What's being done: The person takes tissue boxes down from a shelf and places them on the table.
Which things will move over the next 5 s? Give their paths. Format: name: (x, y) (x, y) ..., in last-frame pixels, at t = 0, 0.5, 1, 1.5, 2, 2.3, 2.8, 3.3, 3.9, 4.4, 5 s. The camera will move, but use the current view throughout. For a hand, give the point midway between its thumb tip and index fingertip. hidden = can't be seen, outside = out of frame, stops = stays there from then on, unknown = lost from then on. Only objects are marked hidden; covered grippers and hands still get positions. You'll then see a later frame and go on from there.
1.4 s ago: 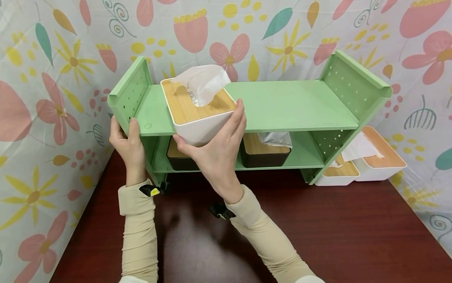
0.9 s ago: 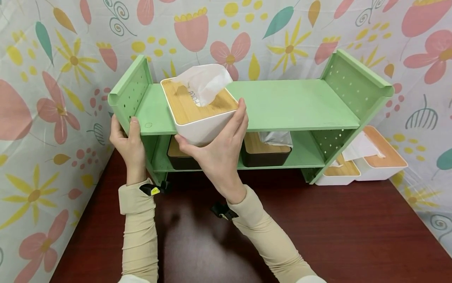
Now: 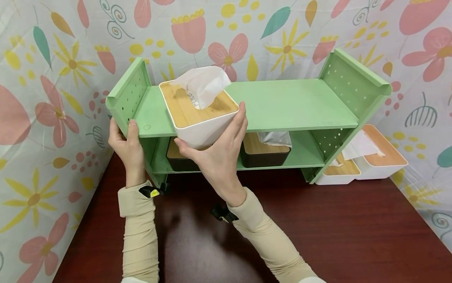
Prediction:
white tissue box with bamboo lid: (198, 110) (199, 110) (198, 109) (198, 110) (199, 110) (200, 111) (201, 112) (201, 113) (202, 114) stops
right hand: (216, 120) (217, 121) (214, 124) (216, 121) (215, 120) (216, 120) (218, 122) (219, 122) (221, 123) (223, 124) (225, 126)

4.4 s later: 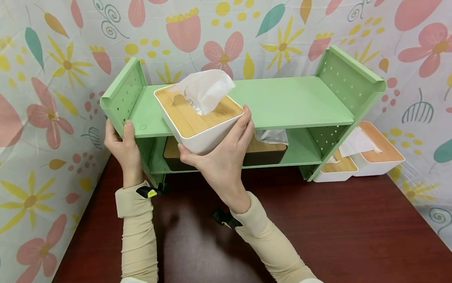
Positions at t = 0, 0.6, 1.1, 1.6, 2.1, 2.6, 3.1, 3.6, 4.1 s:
white tissue box with bamboo lid: (198, 115) (200, 116) (200, 117) (201, 119) (204, 121) (205, 124) (206, 124) (208, 127) (211, 129)
right hand: (218, 124) (220, 125) (222, 125) (224, 126) (228, 129) (231, 131) (232, 132) (235, 134) (238, 136)

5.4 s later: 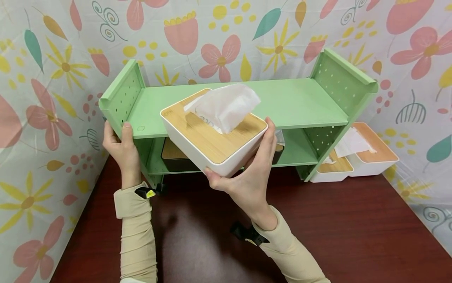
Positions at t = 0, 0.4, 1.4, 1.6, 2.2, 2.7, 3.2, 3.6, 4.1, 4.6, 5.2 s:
white tissue box with bamboo lid: (214, 134) (215, 136) (220, 141) (221, 142) (224, 146) (225, 148) (227, 151) (229, 154) (232, 157) (236, 161) (238, 164)
right hand: (241, 141) (242, 143) (250, 148) (251, 149) (253, 153) (256, 156) (259, 158) (262, 161) (266, 165) (270, 169) (272, 174)

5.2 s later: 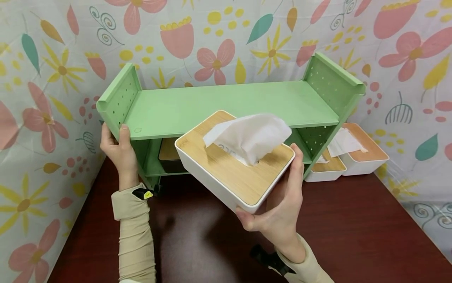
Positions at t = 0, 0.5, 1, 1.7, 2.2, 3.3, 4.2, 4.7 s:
white tissue box with bamboo lid: (235, 163) (239, 169) (244, 175) (250, 182) (259, 187) (280, 196) (297, 203) (312, 207)
right hand: (268, 172) (272, 179) (276, 184) (281, 193) (288, 199) (304, 210) (320, 218) (335, 222)

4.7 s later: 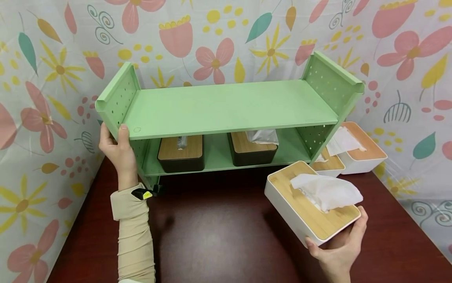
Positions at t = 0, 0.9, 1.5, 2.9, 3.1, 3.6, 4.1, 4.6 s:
white tissue box with bamboo lid: (311, 206) (336, 209) (344, 210) (340, 206) (339, 205) (338, 204) (337, 202) (336, 200)
right hand: (334, 220) (358, 224) (366, 221) (362, 216) (361, 217) (361, 220) (360, 219) (358, 219)

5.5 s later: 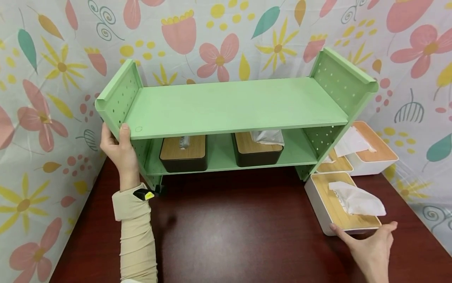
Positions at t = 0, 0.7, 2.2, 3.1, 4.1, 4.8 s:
left hand: (130, 119) (130, 119) (129, 120) (129, 117) (183, 155) (197, 148)
right hand: (374, 223) (362, 186) (357, 103) stops

